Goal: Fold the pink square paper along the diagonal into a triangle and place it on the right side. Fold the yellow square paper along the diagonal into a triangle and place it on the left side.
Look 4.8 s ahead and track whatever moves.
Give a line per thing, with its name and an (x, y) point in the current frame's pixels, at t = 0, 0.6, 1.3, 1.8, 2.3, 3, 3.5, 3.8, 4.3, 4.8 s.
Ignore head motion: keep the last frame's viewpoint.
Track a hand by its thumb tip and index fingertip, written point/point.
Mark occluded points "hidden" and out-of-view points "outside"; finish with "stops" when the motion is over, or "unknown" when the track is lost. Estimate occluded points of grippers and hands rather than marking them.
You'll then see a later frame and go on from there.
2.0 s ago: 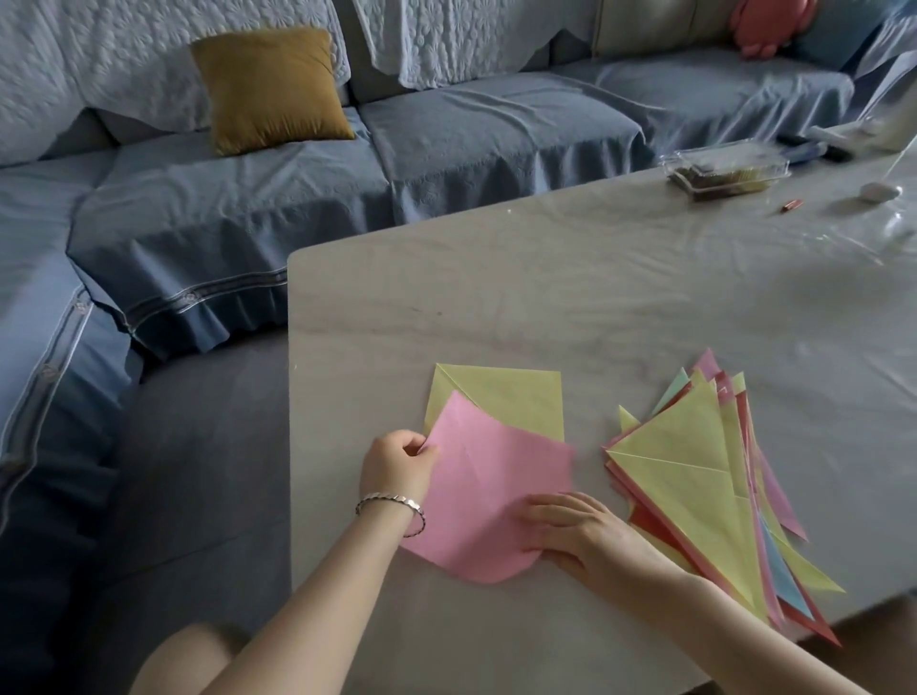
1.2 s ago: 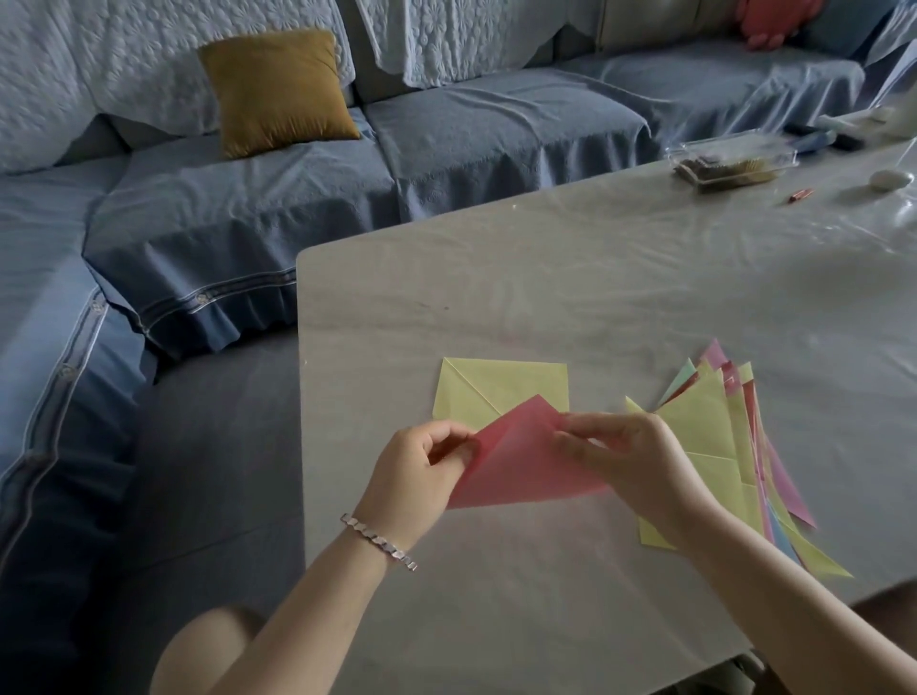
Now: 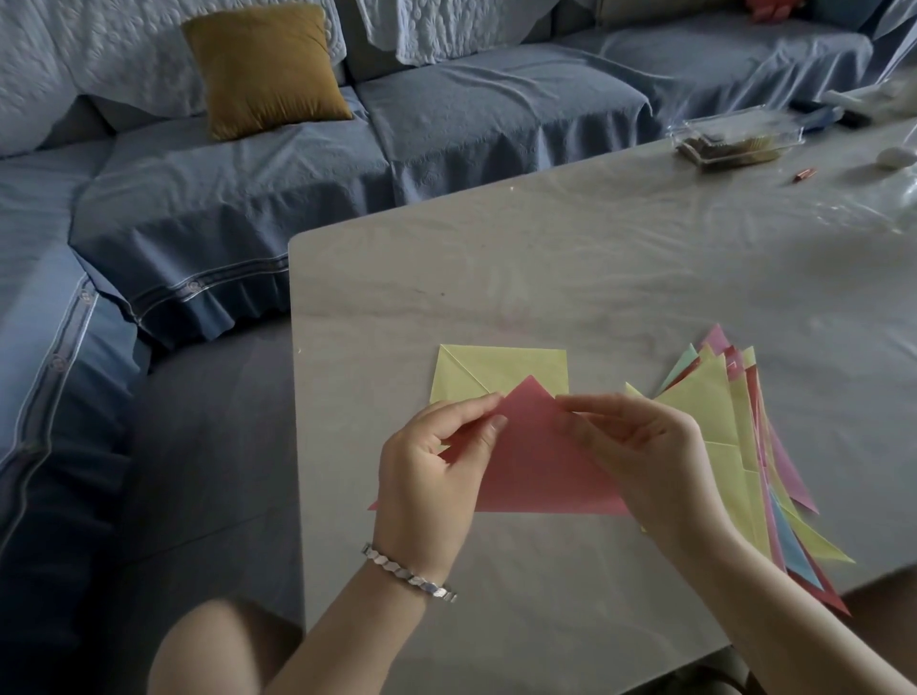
pink square paper: (530, 461) (534, 463) (552, 513) (502, 457) (504, 466) (507, 470) (534, 452) (657, 426) (717, 445) (717, 445)
yellow square paper: (491, 374) (491, 374) (491, 374) (491, 374) (491, 374) (491, 374) (491, 374) (491, 374) (504, 405) (506, 412)
left hand: (501, 417)/(518, 397) (504, 422)/(516, 402) (518, 469)/(522, 477) (453, 463)/(462, 473) (452, 463)/(459, 473) (452, 462)/(456, 473) (471, 449)/(474, 456) (489, 431)/(484, 437) (456, 448)/(422, 417) (442, 434)/(431, 436)
right hand: (551, 419)/(552, 406) (549, 425)/(552, 412) (529, 459)/(519, 457) (540, 533)/(530, 538) (515, 403)/(506, 384) (545, 541)/(525, 427) (542, 491)/(540, 404) (650, 433)/(652, 381) (535, 491)/(524, 439) (550, 516)/(532, 461)

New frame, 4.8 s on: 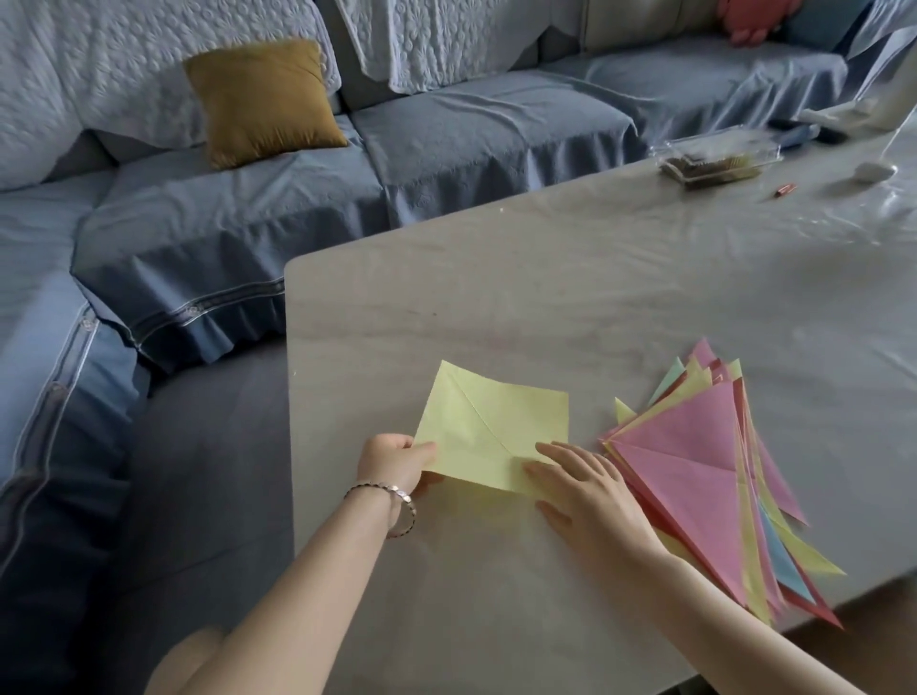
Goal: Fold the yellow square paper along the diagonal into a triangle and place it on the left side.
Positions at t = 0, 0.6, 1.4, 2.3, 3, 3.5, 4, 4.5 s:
yellow square paper: (493, 430) (482, 498) (494, 480) (505, 498) (509, 524) (475, 459) (480, 478) (485, 481)
left hand: (434, 452)/(423, 455) (438, 450)/(435, 445) (458, 447)/(471, 452) (488, 438)/(488, 407) (495, 454)/(497, 421) (429, 468)/(432, 467) (427, 482)/(432, 483) (429, 483)/(432, 482)
right hand: (542, 533)/(524, 478) (529, 561)/(526, 558) (531, 453)/(537, 455) (531, 444)/(534, 433) (525, 469)/(517, 466) (482, 539)/(472, 523) (496, 449)/(493, 430) (490, 422)/(480, 379)

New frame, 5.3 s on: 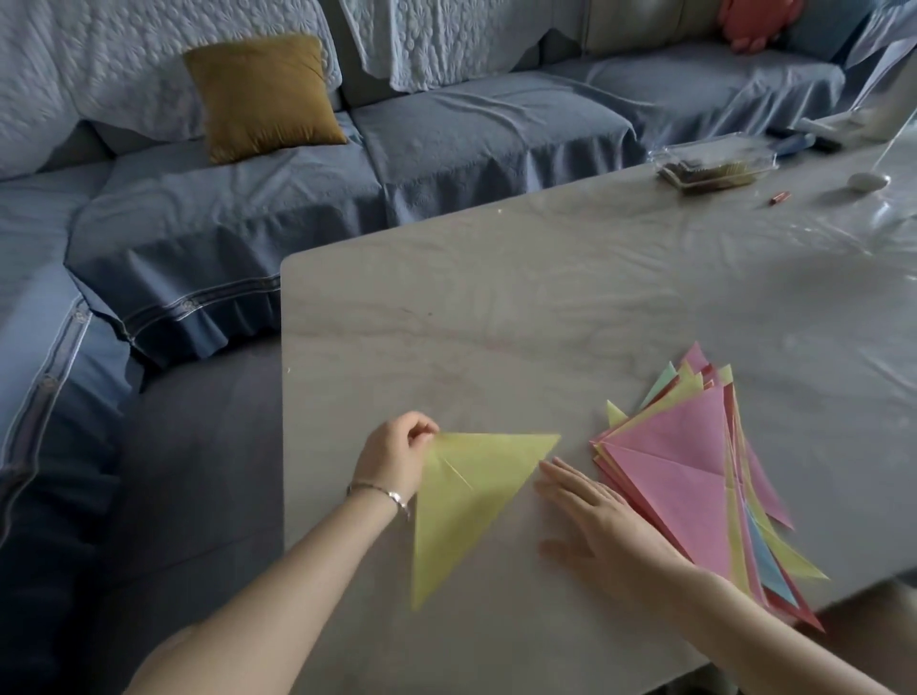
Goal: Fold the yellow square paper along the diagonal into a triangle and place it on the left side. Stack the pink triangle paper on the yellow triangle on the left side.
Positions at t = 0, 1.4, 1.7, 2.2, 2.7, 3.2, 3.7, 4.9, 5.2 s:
pink square paper: (685, 464) (685, 464) (685, 464) (685, 464) (685, 464) (669, 469) (589, 478) (440, 465) (440, 471)
yellow square paper: (463, 487) (478, 451) (480, 450) (454, 379) stops
yellow paper triangle: hidden hidden hidden hidden hidden hidden (577, 436) (609, 471) (609, 471)
left hand: (423, 437)/(436, 438) (413, 522)/(399, 517) (427, 488)/(395, 459) (389, 400)/(382, 407) (549, 483)/(557, 496) (504, 506)/(513, 507) (525, 505)/(525, 516) (439, 519)/(448, 499) (435, 540)/(442, 515)
right hand: (526, 557)/(523, 464) (558, 507)/(572, 504) (596, 487)/(600, 452) (622, 483)/(640, 451) (623, 466)/(619, 464) (642, 489)/(707, 444) (600, 474)/(598, 451) (469, 535)/(461, 508) (478, 522)/(484, 512)

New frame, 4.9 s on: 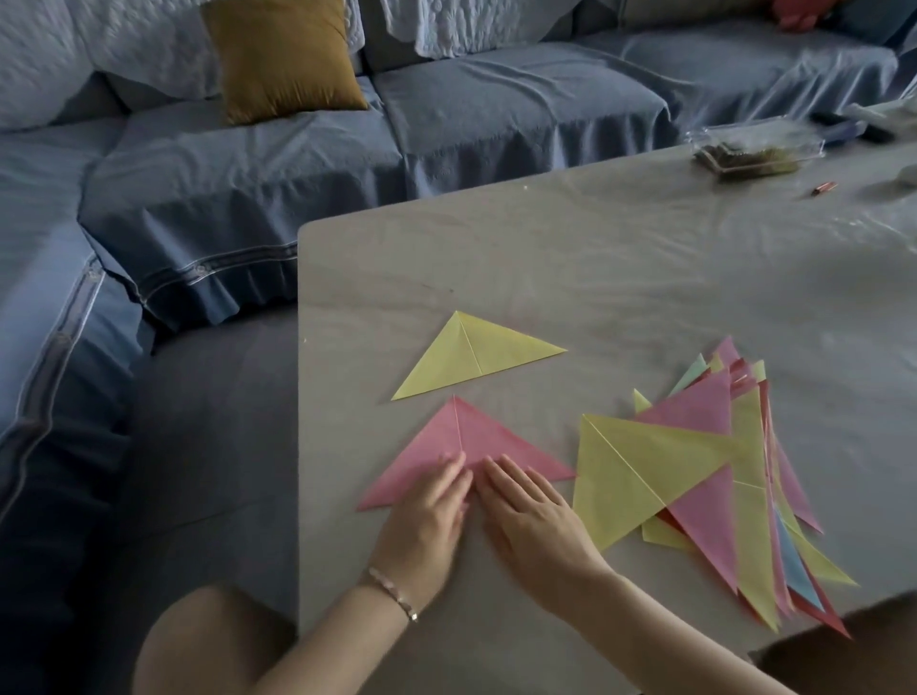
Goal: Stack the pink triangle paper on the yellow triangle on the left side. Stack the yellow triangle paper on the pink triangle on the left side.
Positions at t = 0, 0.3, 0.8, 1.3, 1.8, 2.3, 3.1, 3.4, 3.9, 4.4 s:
pink square paper: (460, 446) (460, 451) (461, 457) (451, 439) (455, 319) (467, 337) stops
yellow paper triangle: (636, 466) (636, 466) (636, 466) (619, 472) (611, 482) (517, 443) (501, 442) (502, 443) (500, 439) (466, 341)
pink paper triangle: (702, 416) (702, 416) (702, 416) (702, 416) (702, 416) (702, 416) (702, 416) (702, 416) (692, 443) (675, 453)
left hand: (456, 500)/(464, 479) (450, 520)/(457, 496) (405, 512)/(385, 475) (408, 496)/(389, 474) (411, 343)/(396, 332) (474, 469)/(467, 429) (462, 515)/(464, 496) (416, 509)/(413, 505) (458, 468)/(427, 434) (396, 353)/(398, 361)
right hand: (486, 518)/(477, 490) (496, 505)/(500, 495) (559, 492)/(561, 495) (623, 475)/(633, 395) (650, 436)/(630, 420) (565, 421)/(553, 392) (565, 500)/(554, 491) (603, 500)/(596, 484) (680, 446)/(713, 418) (692, 465)/(721, 424)

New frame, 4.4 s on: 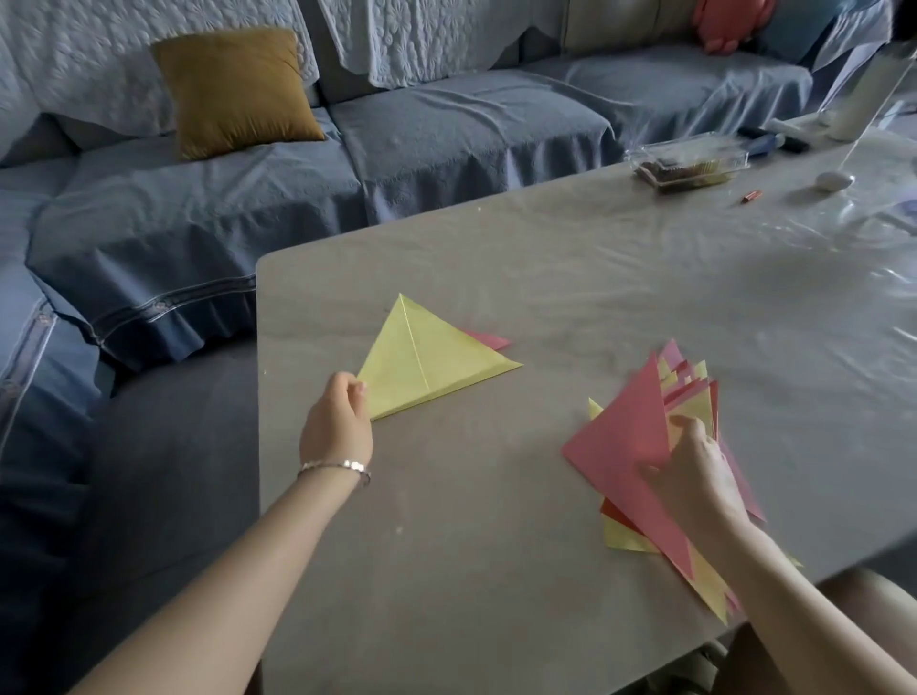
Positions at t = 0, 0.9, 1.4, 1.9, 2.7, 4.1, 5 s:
yellow paper triangle: (420, 363) (384, 357) stops
pink paper triangle: (626, 456) (472, 452) (467, 447) (468, 451) (473, 434) (370, 423) (370, 423)
yellow paper triangle: (692, 411) (692, 411) (692, 411) (692, 411) (676, 453) (463, 446) (463, 459)
left hand: (352, 379)/(355, 387) (430, 463)/(424, 420) (452, 530)/(460, 508) (380, 520)/(372, 536) (413, 451)/(399, 471) (466, 479)/(480, 458) (396, 537)/(378, 531)
right hand: (644, 465)/(669, 424) (524, 519)/(510, 481) (533, 492)/(529, 481) (580, 474)/(582, 477) (608, 487)/(646, 443) (488, 537)/(472, 527) (574, 515)/(572, 527)

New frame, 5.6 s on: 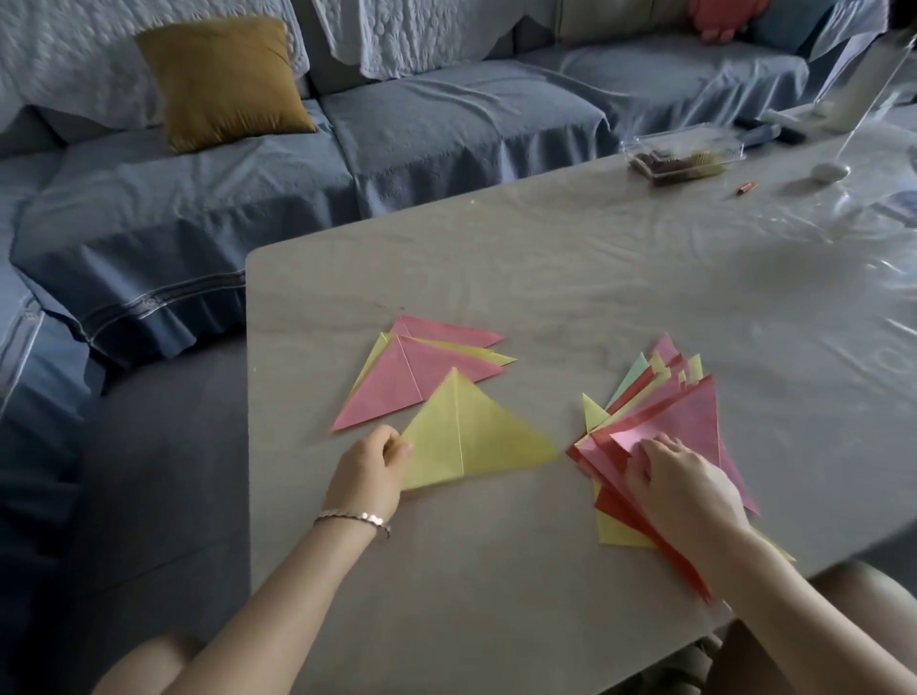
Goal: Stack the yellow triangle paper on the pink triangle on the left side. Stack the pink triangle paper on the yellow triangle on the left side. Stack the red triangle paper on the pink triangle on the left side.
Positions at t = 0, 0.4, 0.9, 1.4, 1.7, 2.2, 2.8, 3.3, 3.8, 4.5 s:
yellow paper triangle: (461, 437) (435, 366) (393, 374) stops
pink paper triangle: (676, 430) (620, 415) (483, 471) (469, 461) (451, 466) (452, 473) (455, 472) (440, 386) (426, 377) (426, 377)
red paper triangle: hidden (668, 453) (668, 453) (668, 453) (668, 453) (668, 453) (671, 433) (657, 426) (491, 437) (464, 464)
left hand: (401, 436)/(395, 455) (421, 379)/(403, 366) (440, 448)/(443, 463) (449, 454)/(454, 414) (445, 525)/(453, 528) (372, 549)/(379, 555) (421, 509)/(387, 473) (377, 396)/(376, 406) (496, 456)/(504, 469) (466, 489)/(476, 451)
right hand: (639, 448)/(642, 461) (597, 444)/(597, 402) (506, 492)/(489, 458) (487, 526)/(469, 509) (503, 516)/(494, 511) (556, 483)/(556, 484) (601, 458)/(633, 442) (647, 458)/(634, 435) (494, 484)/(485, 431) (481, 558)/(470, 527)

